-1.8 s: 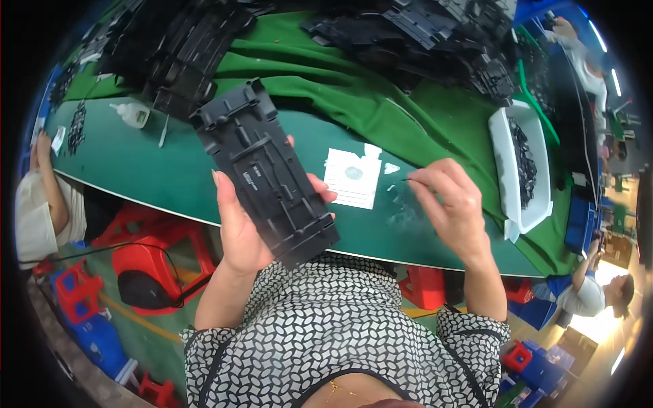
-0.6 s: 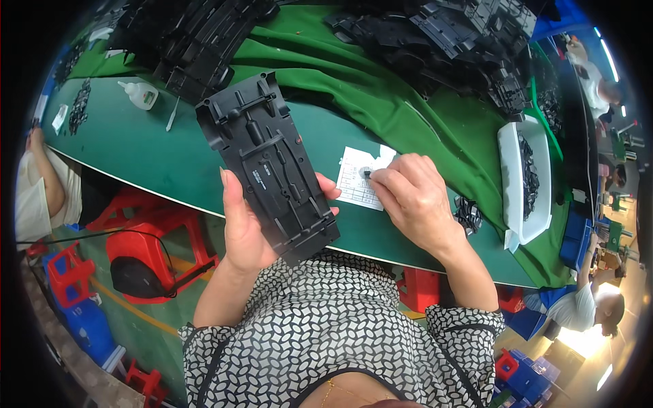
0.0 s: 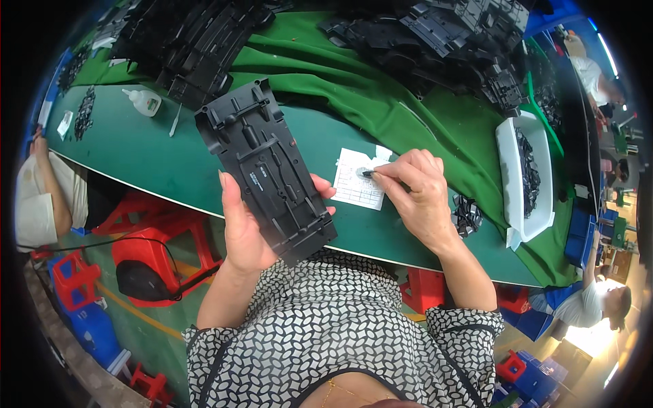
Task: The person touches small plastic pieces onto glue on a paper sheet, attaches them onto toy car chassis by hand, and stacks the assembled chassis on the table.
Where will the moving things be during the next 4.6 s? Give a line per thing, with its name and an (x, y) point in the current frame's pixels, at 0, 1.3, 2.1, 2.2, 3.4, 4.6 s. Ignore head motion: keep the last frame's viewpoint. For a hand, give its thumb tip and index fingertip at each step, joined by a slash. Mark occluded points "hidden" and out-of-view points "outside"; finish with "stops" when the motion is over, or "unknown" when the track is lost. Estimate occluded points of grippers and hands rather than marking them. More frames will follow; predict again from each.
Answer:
black toy car chassis: (267, 171) (268, 168) (276, 169) (275, 169) (261, 210) (264, 165)
small black plastic piece: (367, 173) (382, 196) (349, 231) (349, 231) (347, 238) hidden
left hand: (213, 173)/(293, 143) (210, 164)/(303, 155) (210, 174)/(317, 153) (210, 176)/(317, 155) (191, 269)/(337, 209) (194, 170)/(293, 144)
right hand: (382, 180)/(383, 175) (393, 197)/(397, 201) (370, 249)/(365, 238) (370, 250)/(364, 239) (352, 250)/(344, 260) (461, 209)/(464, 199)

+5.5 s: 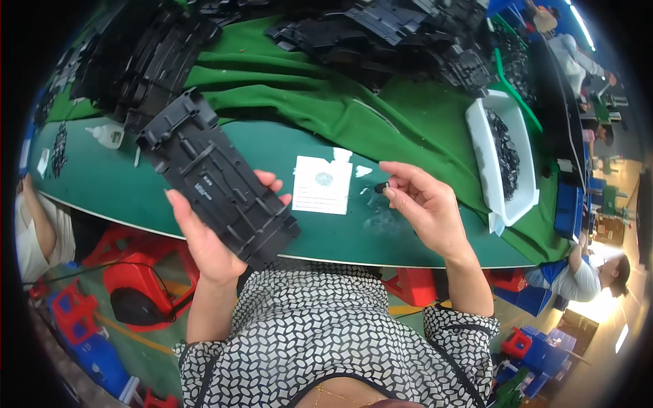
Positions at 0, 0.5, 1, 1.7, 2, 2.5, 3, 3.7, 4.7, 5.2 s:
black toy car chassis: (216, 182) (213, 181) (211, 182) (211, 182) (211, 182) (213, 186) (214, 192) hidden (200, 206) (196, 190)
small black plastic piece: (382, 188) (331, 175) (327, 176) (332, 181) (334, 170) (338, 192) (326, 218) (275, 263) (266, 269) (274, 257)
right hand: (390, 192)/(384, 178) (352, 190)/(341, 175) (352, 192)/(333, 176) (346, 182)/(350, 178) (346, 179)/(352, 173) (345, 187)/(352, 191) (336, 221)/(340, 217) (304, 270)/(291, 266) (308, 264)/(298, 257) (287, 260)/(288, 268)

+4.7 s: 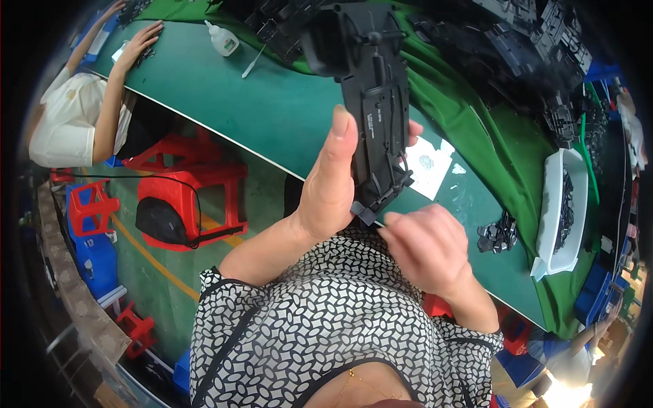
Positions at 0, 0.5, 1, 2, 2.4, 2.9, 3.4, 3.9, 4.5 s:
black toy car chassis: (375, 112) (358, 106) (294, 62) (291, 9) (311, 7) stops
black toy car chassis: hidden hidden (518, 52) (518, 52) (518, 52) (512, 57) (542, 63) (523, 42) (483, 125)
left hand: (331, 104)/(405, 116) (308, 140)/(404, 113) (236, 43)/(353, 51) outside outside (501, 40)/(486, 25) (531, 39)/(521, 45) (448, 31)/(478, 54) (406, 155)/(436, 173)
right hand: (391, 230)/(390, 218) (374, 218)/(368, 228) (403, 234)/(398, 234) (423, 227)/(415, 227) (423, 225)/(416, 222) (417, 222)/(410, 217) (418, 222)/(410, 217) (417, 222)/(410, 218) (472, 194)/(462, 170)

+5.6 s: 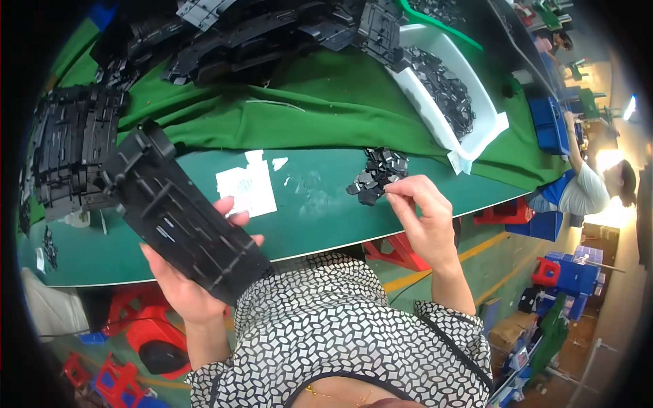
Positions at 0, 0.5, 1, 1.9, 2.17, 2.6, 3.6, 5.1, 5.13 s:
black toy car chassis: (184, 216) (174, 213) (167, 206) (158, 214) (158, 212) (159, 213) (162, 214) hidden hidden
small black plastic piece: (367, 198) (369, 197) (366, 200) (257, 182) (259, 185) (258, 188) (263, 176) (249, 240) (249, 240)
left hand: (145, 246)/(193, 191) (140, 240)/(176, 187) (136, 232)/(172, 177) (137, 232)/(174, 178) (139, 231)/(178, 178) unknown
right hand: (387, 200)/(388, 190) (378, 208)/(380, 195) (373, 213)/(369, 201) (285, 188)/(264, 180) (286, 197)/(267, 184) (286, 194)/(263, 184) (271, 175)/(282, 171) (271, 241)/(259, 241) (272, 241)/(260, 241)

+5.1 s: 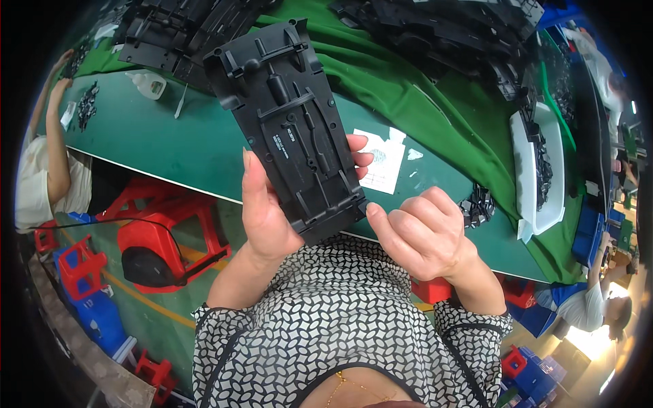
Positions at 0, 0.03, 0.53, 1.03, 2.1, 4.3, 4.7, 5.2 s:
black toy car chassis: hidden hidden (291, 134) (272, 143) (280, 176) hidden (260, 129) (262, 127)
small black plastic piece: (363, 207) (363, 207) (361, 207) (359, 212) (359, 222) hidden hidden hidden
right hand: (383, 219)/(381, 214) (384, 219)/(381, 214) (388, 227)/(376, 214) (378, 235)/(384, 223) (362, 231)/(349, 245) outside outside outside

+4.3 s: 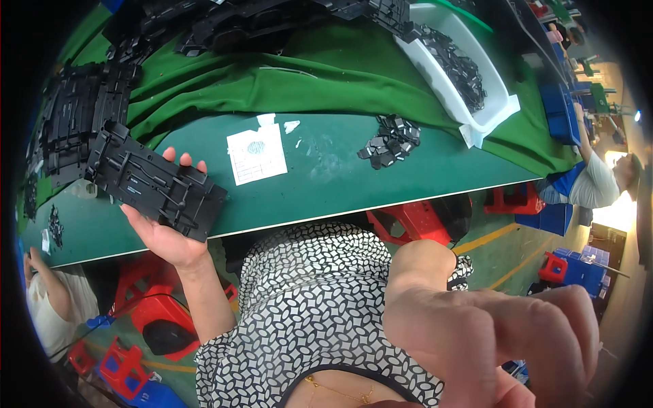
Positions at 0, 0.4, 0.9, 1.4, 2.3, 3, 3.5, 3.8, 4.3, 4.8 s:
black toy car chassis: hidden (160, 183) (161, 180) (156, 184) (159, 182) (163, 178) (166, 171) stops
small black plastic piece: hidden hidden hidden hidden hidden (398, 127) (399, 129) (403, 126) (349, 127) (260, 145)
right hand: outside outside/(527, 405) outside/(532, 384) (492, 358)/(347, 390) (426, 158)/(425, 150) (402, 134)/(406, 123) (406, 131)/(401, 126) (405, 129)/(403, 121) (355, 127)/(350, 124) (280, 144)/(266, 135)

